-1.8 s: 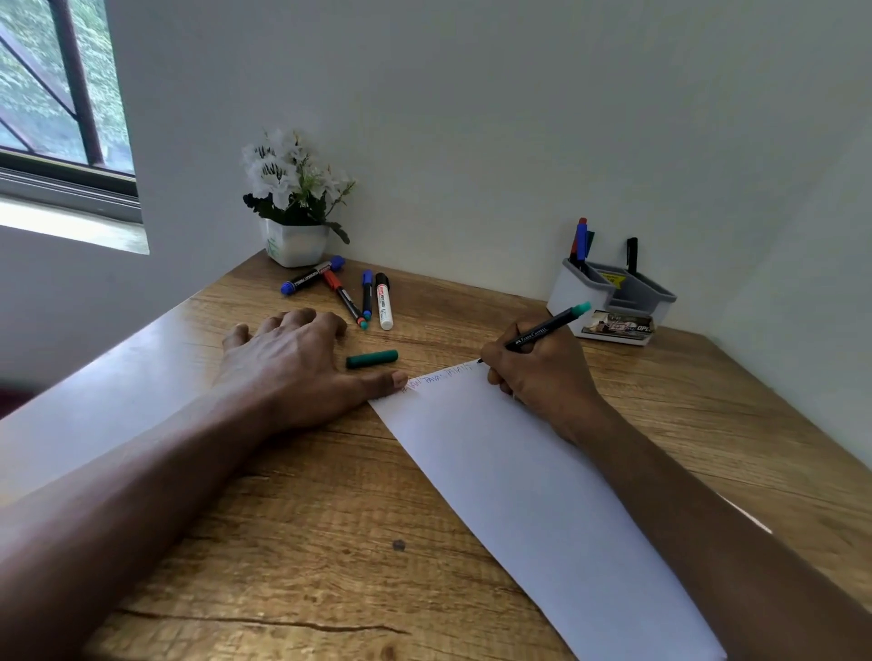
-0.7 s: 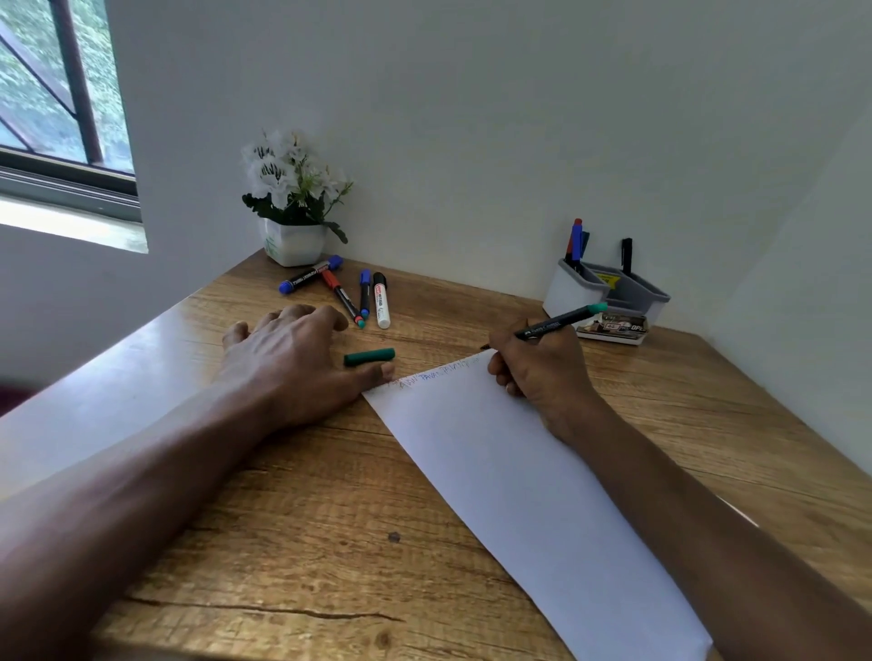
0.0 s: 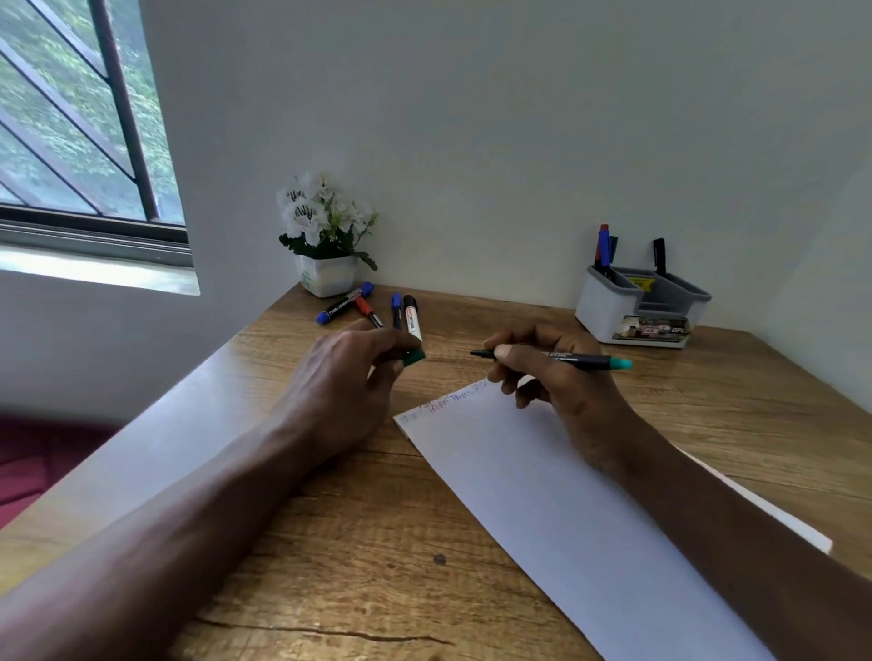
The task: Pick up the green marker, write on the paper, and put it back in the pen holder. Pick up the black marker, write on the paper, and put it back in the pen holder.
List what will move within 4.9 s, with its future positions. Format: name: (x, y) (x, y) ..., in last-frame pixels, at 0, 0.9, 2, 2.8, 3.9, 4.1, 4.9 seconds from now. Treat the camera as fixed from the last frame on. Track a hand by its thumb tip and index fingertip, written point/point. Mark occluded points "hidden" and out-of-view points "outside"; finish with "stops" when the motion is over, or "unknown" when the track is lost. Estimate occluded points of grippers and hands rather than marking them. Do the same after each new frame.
green marker with black barrel: (559, 360) (544, 361) (523, 364) (543, 344) (726, 233) (706, 242) (680, 260)
green marker cap: (410, 357) (425, 359) (457, 394) (468, 351) (782, 185) (741, 200) (670, 250)
left hand: (399, 361)/(419, 331) (414, 367)/(439, 342) (447, 413)/(451, 374) (442, 369)/(419, 336) (434, 384)/(394, 339) stops
right hand: (501, 349)/(489, 348) (498, 354)/(483, 358) (476, 373)/(485, 384) (502, 336)/(486, 343) (746, 218)/(804, 170) (724, 239)/(756, 176) (658, 254)/(694, 192)

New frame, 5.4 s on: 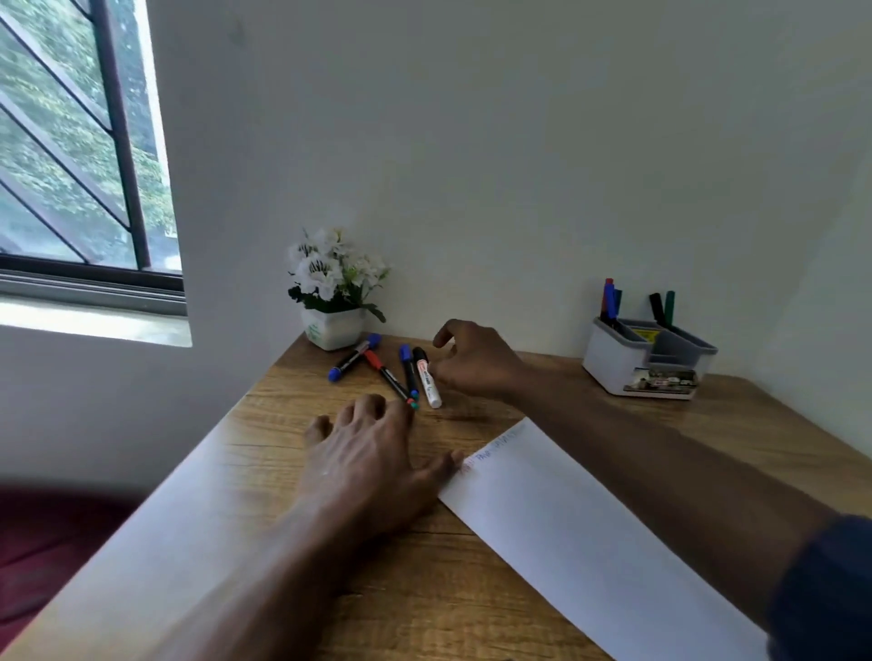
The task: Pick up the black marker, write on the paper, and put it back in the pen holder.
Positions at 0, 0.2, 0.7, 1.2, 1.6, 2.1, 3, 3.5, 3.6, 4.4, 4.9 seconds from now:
black marker with white barrel: (429, 383) (429, 386) (476, 338) (500, 427) (492, 428) (511, 411) (540, 384) (543, 373) (587, 365) (600, 405) (597, 396)
black marker cap: (420, 354) (419, 353) (451, 319) (455, 413) (453, 413) (455, 414) (429, 410) (423, 435) stops
left hand: (464, 450)/(414, 401) (459, 448)/(412, 403) (458, 441)/(411, 394) (469, 417)/(473, 394) (456, 411)/(468, 400) (455, 411)/(467, 402) (440, 418)/(432, 401) (451, 421)/(407, 405) (458, 425)/(403, 400) (461, 455)/(411, 403) (460, 455)/(414, 405)
right hand: (430, 366)/(433, 341) (418, 373)/(428, 353) (487, 354)/(473, 343) (468, 425)/(456, 399) (464, 429)/(454, 412) (466, 429)/(451, 413) (534, 378)/(511, 369) (550, 393)/(522, 358) (550, 378)/(536, 351) (546, 409)/(545, 411) (545, 407)/(560, 419)

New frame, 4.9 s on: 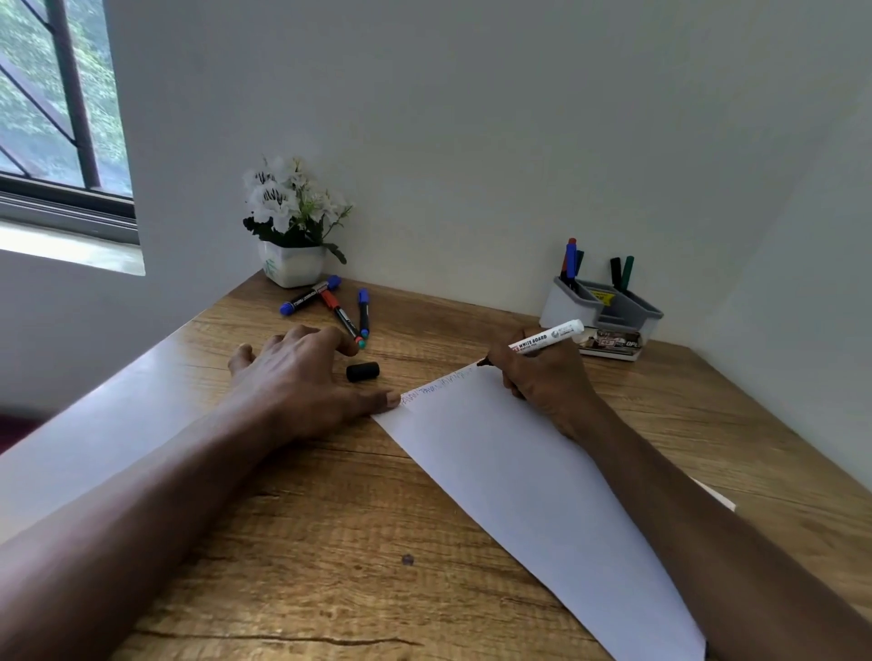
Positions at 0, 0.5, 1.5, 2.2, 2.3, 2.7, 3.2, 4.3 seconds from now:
black marker with white barrel: (535, 342) (528, 342) (535, 342) (536, 341) (533, 342) (534, 341) (533, 338) (495, 336)
black marker cap: (362, 371) (362, 371) (362, 371) (362, 371) (362, 371) (362, 371) (364, 368) (406, 350)
left hand: (398, 388)/(361, 341) (401, 390)/(360, 347) (400, 389)/(363, 350) (399, 389)/(361, 349) (399, 389)/(361, 349) (399, 387)/(360, 349) (379, 370)/(360, 333) (396, 353)/(408, 334)
right hand: (490, 352)/(503, 365) (485, 354)/(503, 365) (489, 350)/(506, 364) (491, 347)/(506, 362) (492, 350)/(506, 364) (494, 348)/(506, 363) (489, 339)/(497, 351) (456, 334)/(444, 344)

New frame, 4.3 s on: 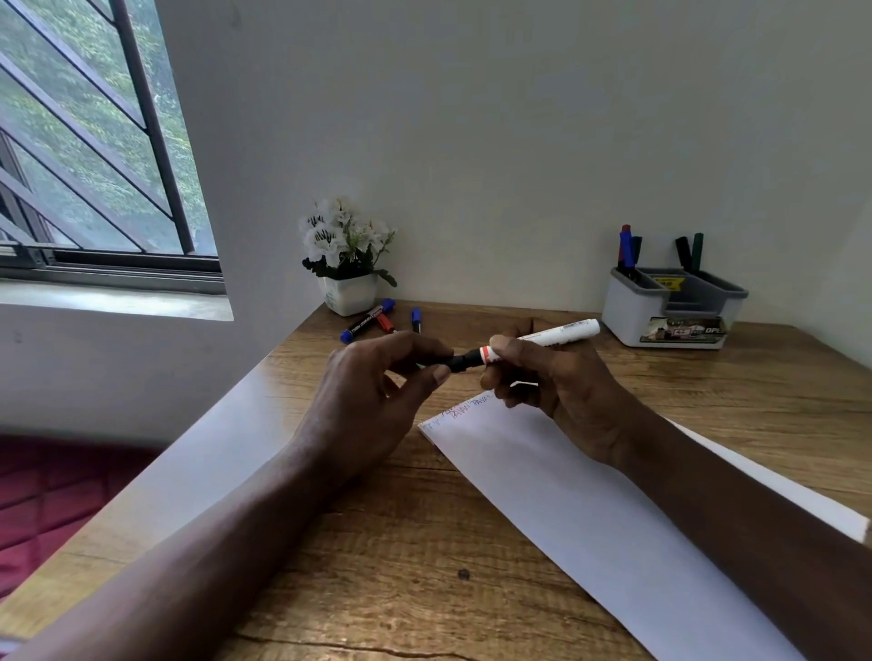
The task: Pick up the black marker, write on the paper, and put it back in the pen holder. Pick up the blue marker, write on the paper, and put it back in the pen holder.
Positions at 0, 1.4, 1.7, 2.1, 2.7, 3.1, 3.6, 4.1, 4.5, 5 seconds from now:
black marker with white barrel: (535, 342) (543, 329) (543, 320) (565, 344) (735, 242) (707, 257) hidden hidden hidden hidden
black marker cap: (448, 365) (475, 352) (504, 304) (575, 287) (781, 183) (721, 222) (709, 243) (698, 262) stops
slim blue marker with black barrel: (417, 327) (417, 327) (417, 327) (417, 327) (417, 327) (417, 327) (417, 327) (417, 327) (418, 338) (449, 329)
blue marker cap: (416, 315) (416, 315) (416, 315) (416, 315) (416, 315) (416, 315) (416, 315) (416, 315) (414, 315) (413, 296)
left hand: (440, 369)/(450, 349) (458, 360)/(453, 353) (446, 389)/(405, 347) (458, 393)/(401, 364) stops
right hand: (495, 344)/(485, 355) (506, 319)/(492, 336) (545, 299)/(514, 299) (575, 318)/(559, 300) (760, 215)/(785, 187) (713, 257)/(731, 237) (701, 264)/(713, 241) (494, 303)/(490, 301) (408, 320)/(429, 307) (424, 310)/(428, 294)

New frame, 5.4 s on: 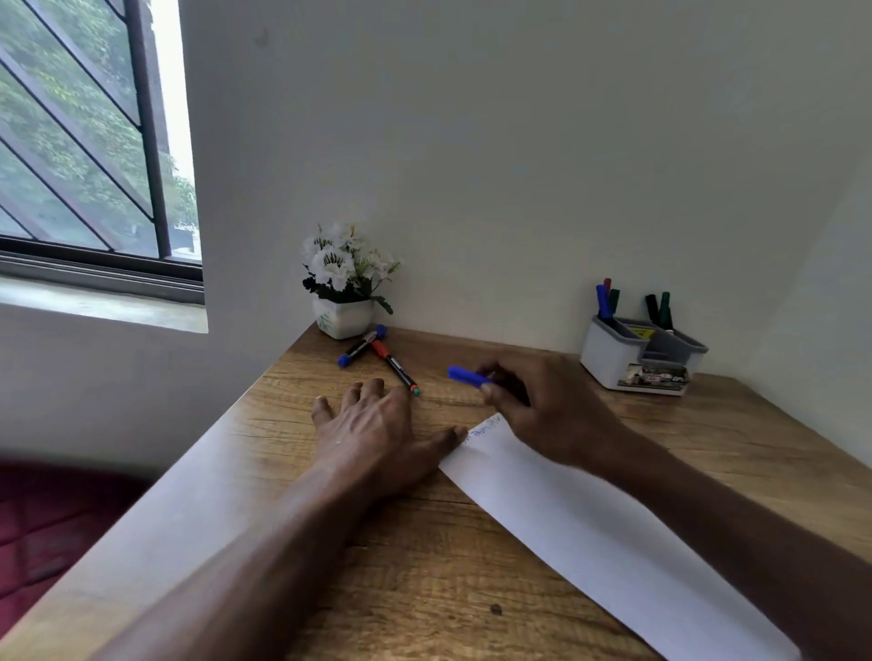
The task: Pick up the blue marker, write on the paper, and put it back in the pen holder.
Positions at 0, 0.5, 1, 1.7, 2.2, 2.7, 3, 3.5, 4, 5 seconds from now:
slim blue marker with black barrel: (507, 387) (522, 425) (532, 412) (554, 430) (663, 389) (591, 373) (576, 362) stops
blue marker cap: (467, 376) (471, 409) (467, 392) (436, 415) (428, 421) stops
left hand: (465, 423)/(412, 390) (472, 416)/(479, 396) (457, 399)/(462, 385) (440, 414)/(417, 408) (466, 430)/(404, 391) (464, 434)/(407, 382) (464, 435)/(406, 381) (465, 435)/(407, 383) stops
right hand: (486, 387)/(474, 372) (488, 419)/(467, 393) (491, 402)/(477, 391) (541, 375)/(519, 361) (609, 345)/(576, 369) (541, 393)/(544, 393) (531, 385)/(540, 392) stops

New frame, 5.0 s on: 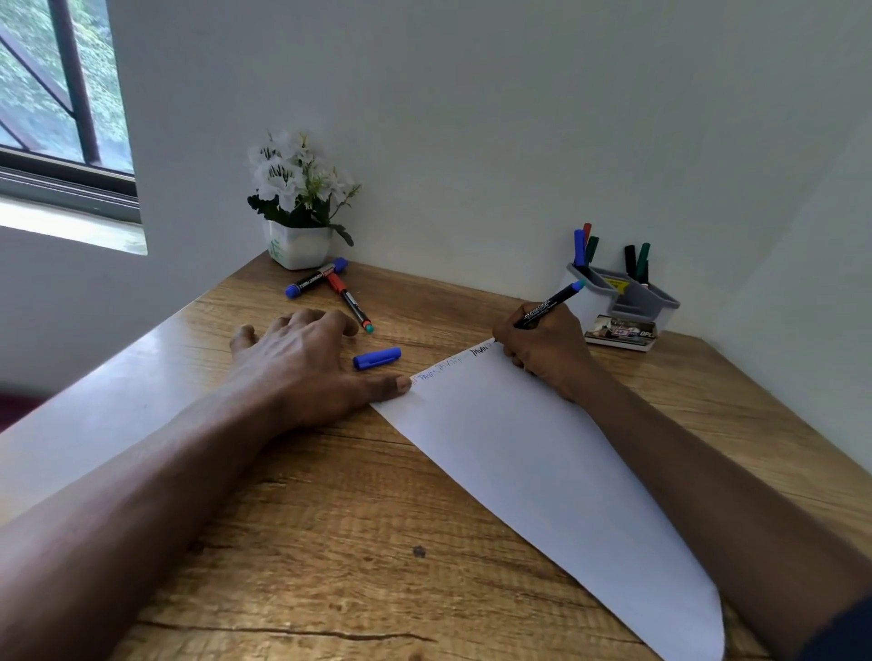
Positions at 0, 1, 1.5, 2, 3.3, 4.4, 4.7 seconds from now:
slim blue marker with black barrel: (542, 309) (560, 307) (542, 290) (521, 311) (504, 321) (536, 325) (587, 296)
blue marker cap: (376, 358) (376, 358) (383, 357) (385, 318) (429, 335) (530, 274) (610, 235)
left hand: (411, 372)/(360, 324) (412, 370)/(361, 324) (390, 359)/(374, 343) (377, 321)/(376, 317) (415, 341)/(412, 331) (410, 360)/(338, 300) (411, 364)/(350, 314)
right hand: (496, 331)/(504, 338) (508, 321)/(511, 328) (500, 276)/(476, 274) (483, 300)/(457, 302) (455, 310)/(444, 325) (534, 302)/(524, 280) (583, 274)/(600, 255)

